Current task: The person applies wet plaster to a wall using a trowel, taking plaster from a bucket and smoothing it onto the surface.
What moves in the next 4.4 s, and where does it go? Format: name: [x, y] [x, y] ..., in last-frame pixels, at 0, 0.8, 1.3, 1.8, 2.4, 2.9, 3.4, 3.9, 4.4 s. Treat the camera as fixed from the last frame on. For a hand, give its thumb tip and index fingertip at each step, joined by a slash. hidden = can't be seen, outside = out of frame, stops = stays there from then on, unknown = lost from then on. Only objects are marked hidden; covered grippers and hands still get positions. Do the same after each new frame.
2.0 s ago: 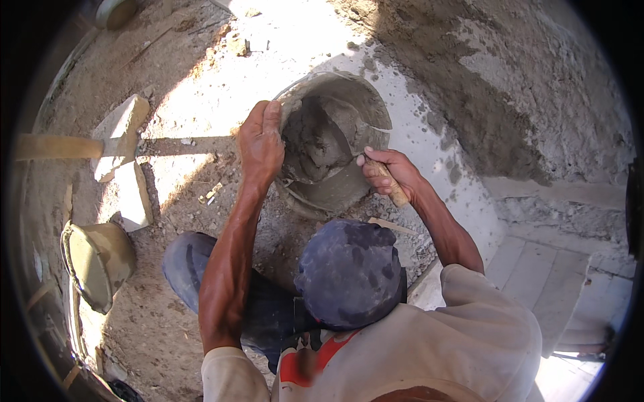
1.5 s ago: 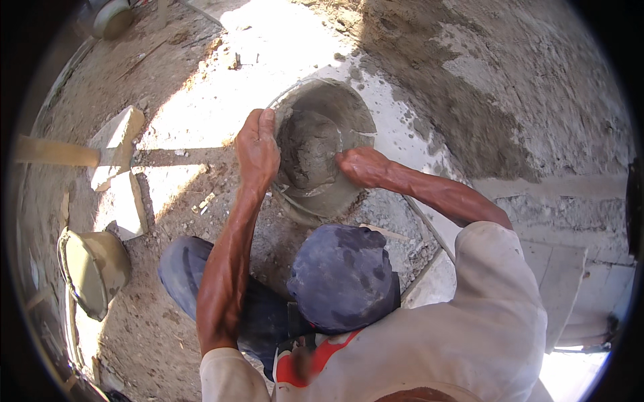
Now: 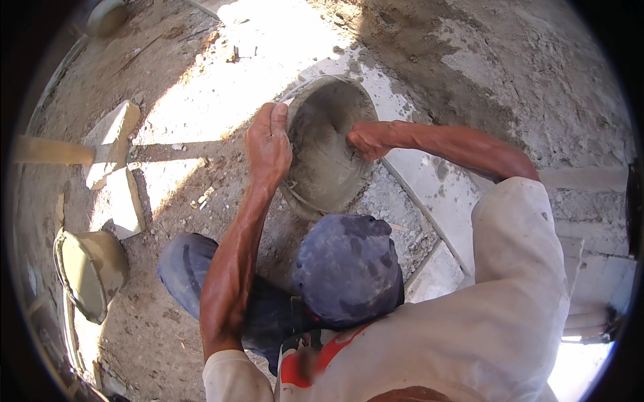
large grey plaster bucket: [327, 146] [316, 146] [323, 141] [319, 143] [320, 148] [330, 151] [308, 141] [292, 130] [296, 135]
wooden-handled metal trowel: [339, 137] [348, 149] [319, 177] [314, 163] [325, 159] [336, 183] [323, 180] [326, 149] [523, 108]
left hand: [280, 105]/[283, 118] [262, 107]/[267, 121] [266, 104]/[269, 118] [265, 107]/[268, 124] [266, 104]/[270, 118] [285, 105]/[283, 115] [242, 101]/[249, 111] [208, 111]/[225, 115] [225, 103]/[231, 119]
right hand: [363, 154]/[362, 148] [363, 152]/[355, 161] [348, 185]/[347, 181] [333, 181]/[333, 176] [356, 170]/[356, 168] [353, 186]/[360, 181] [344, 195]/[352, 193] [360, 162]/[361, 158] [526, 118]/[522, 130]

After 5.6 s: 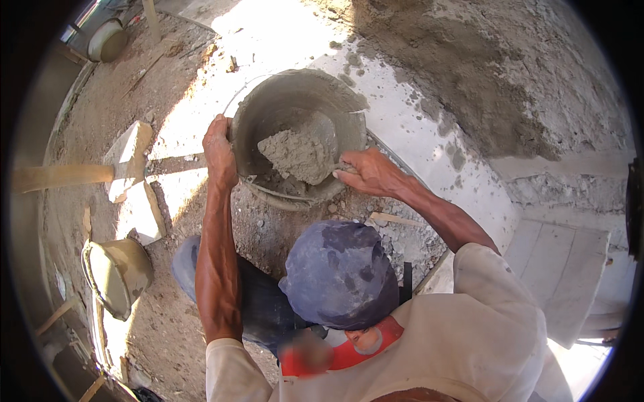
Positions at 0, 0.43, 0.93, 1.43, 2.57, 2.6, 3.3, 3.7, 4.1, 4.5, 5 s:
large grey plaster bucket: [298, 138] [287, 139] [314, 138] [333, 146] [298, 135] [294, 134] [335, 147] [325, 145] [299, 136] [296, 138] [315, 139]
wooden-handled metal trowel: [317, 164] [366, 85] [443, 98] [343, 167] [536, 25] [554, 33] [352, 143] [333, 177] [313, 133] outside [406, 133]
left hand: [220, 121]/[234, 130] [206, 120]/[227, 124] [242, 115]/[254, 126] [274, 117]/[282, 130] [213, 125]/[227, 134] [211, 124]/[226, 133] [277, 122]/[285, 132] [263, 116]/[272, 130] [218, 127]/[233, 134] [217, 132]/[231, 139] [245, 118]/[255, 130]
right hand: [341, 175]/[347, 170] [405, 93]/[406, 104] [457, 124]/[459, 128] [368, 171]/[371, 166] [537, 35]/[534, 45] [557, 45]/[553, 54] [374, 153]/[376, 148] [356, 191]/[358, 184] [341, 145]/[349, 134] outside [413, 159]/[417, 162]

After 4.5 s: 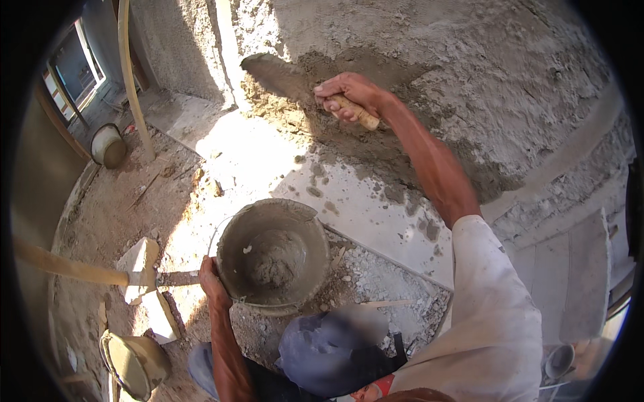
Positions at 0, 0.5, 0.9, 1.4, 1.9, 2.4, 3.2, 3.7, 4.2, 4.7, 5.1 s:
large grey plaster bucket: [272, 255] [284, 256] [296, 263] [303, 266] [282, 259] [198, 281] [214, 275] [206, 282] [192, 274] [196, 266] [190, 272]
wooden-handled metal trowel: [305, 87] [360, 231] [312, 255] [333, 258] [299, 279] [192, 219] [256, 253] [236, 285] [220, 294] [219, 270] [182, 171]
left hand: [206, 257]/[218, 262] [224, 247]/[235, 255] [248, 251]/[258, 257] [263, 254]/[272, 259] [222, 253]/[234, 260] [142, 287]/[154, 292] [178, 255]/[188, 266] [158, 259]/[171, 268] [138, 267]/[151, 272] [140, 259]/[150, 265] [134, 268]/[145, 277]
right hand: [317, 90]/[327, 101] [371, 251]/[376, 252] [338, 263]/[335, 256] [354, 262]/[352, 256] [318, 288]/[323, 280] [216, 214]/[233, 216] [275, 259]/[273, 252] [257, 283]/[260, 279] [238, 293]/[244, 287] [235, 271]/[240, 264] [192, 166]/[205, 172]

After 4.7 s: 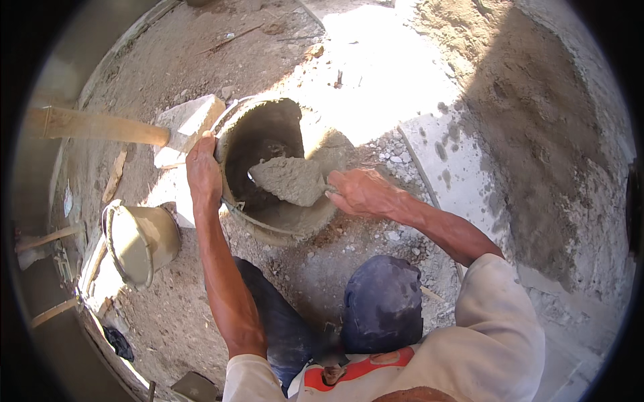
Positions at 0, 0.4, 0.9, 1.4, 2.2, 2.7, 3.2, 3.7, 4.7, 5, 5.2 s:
large grey plaster bucket: [284, 169] [270, 169] [296, 160] [291, 192] [275, 181] [270, 176] [287, 202] [298, 220] [277, 182] [272, 179] [272, 174]
wooden-handled metal trowel: [310, 184] [350, 52] [411, 113] [313, 184] [295, 180] [525, 50] [324, 172] [322, 189] [305, 184] outside outside
left hand: [206, 135]/[216, 143] [192, 142]/[203, 155] [232, 116]/[239, 137] [226, 151]/[238, 169] [198, 162]/[207, 175] [192, 159]/[207, 170] [229, 163]/[236, 179] [260, 178]/[263, 193] [200, 165]/[214, 177] [195, 166]/[206, 178] [195, 163]/[207, 175]
right hand: [330, 196]/[339, 189] [372, 57]/[382, 75] [422, 134]/[426, 142] [340, 196]/[345, 193] [319, 195]/[338, 184] [530, 41]/[526, 54] [347, 197]/[351, 186] [352, 206]/[348, 194] [330, 201]/[342, 190] outside/[434, 13] outside/[518, 5]

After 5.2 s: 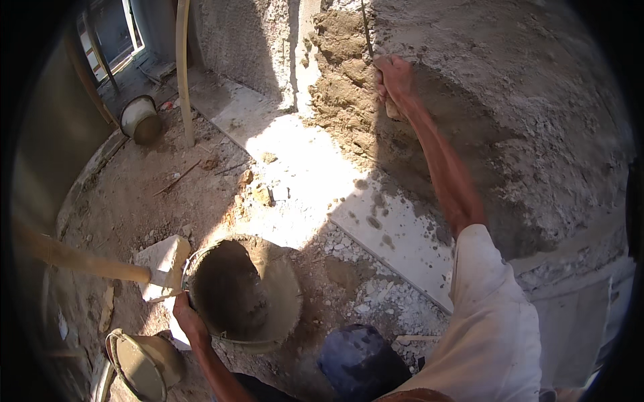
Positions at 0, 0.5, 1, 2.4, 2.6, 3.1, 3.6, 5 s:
large grey plaster bucket: [243, 291] [259, 310] [274, 318] [243, 294] [256, 296] [270, 317] [267, 310] [256, 304]
wooden-handled metal trowel: [372, 58] [282, 277] [288, 294] [439, 102] [401, 223] [275, 277] [275, 327] [296, 289]
left hand: [180, 291]/[191, 301] [206, 288]/[214, 303] [233, 297]/[241, 307] [180, 297]/[190, 305] [196, 287]/[204, 299] [224, 295]/[232, 305] [216, 292]/[225, 300] [196, 286]/[201, 287]
right hand: [373, 59]/[377, 71] [307, 292]/[304, 281] [317, 300]/[312, 292] [442, 104]/[442, 117] [408, 231]/[406, 236] [294, 287]/[295, 280] [294, 335]/[288, 327] [321, 308]/[315, 295]

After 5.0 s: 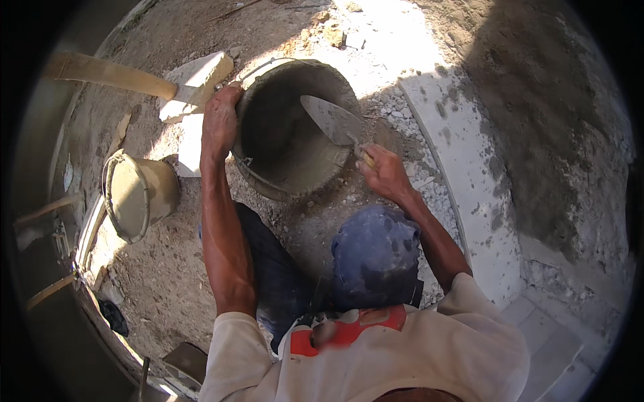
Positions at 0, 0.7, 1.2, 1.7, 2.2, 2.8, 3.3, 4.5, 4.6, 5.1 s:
large grey plaster bucket: [297, 128] [314, 139] [318, 145] [289, 119] [283, 125] [304, 119] [300, 142] [317, 155] [317, 155] [318, 140]
wooden-handled metal trowel: [346, 131] [328, 126] [327, 156] [313, 140] outside [416, 152] [309, 145] [322, 151] [322, 152] [299, 164]
left hand: [235, 88]/[240, 95] [268, 93]/[270, 113] [275, 103]/[280, 124] [219, 102]/[230, 111] [208, 114]/[214, 128] [242, 78]/[243, 88] [251, 96]/[255, 106] [288, 108]/[285, 129] [289, 109]/[285, 130] [266, 99]/[267, 116]
right hand: [364, 162]/[363, 146] [343, 151]/[339, 142] [343, 165]/[343, 156] [334, 159]/[342, 151] outside [414, 174]/[409, 169] [338, 156]/[332, 146] [345, 158]/[348, 155] [345, 159]/[348, 156] [318, 182]/[317, 170]

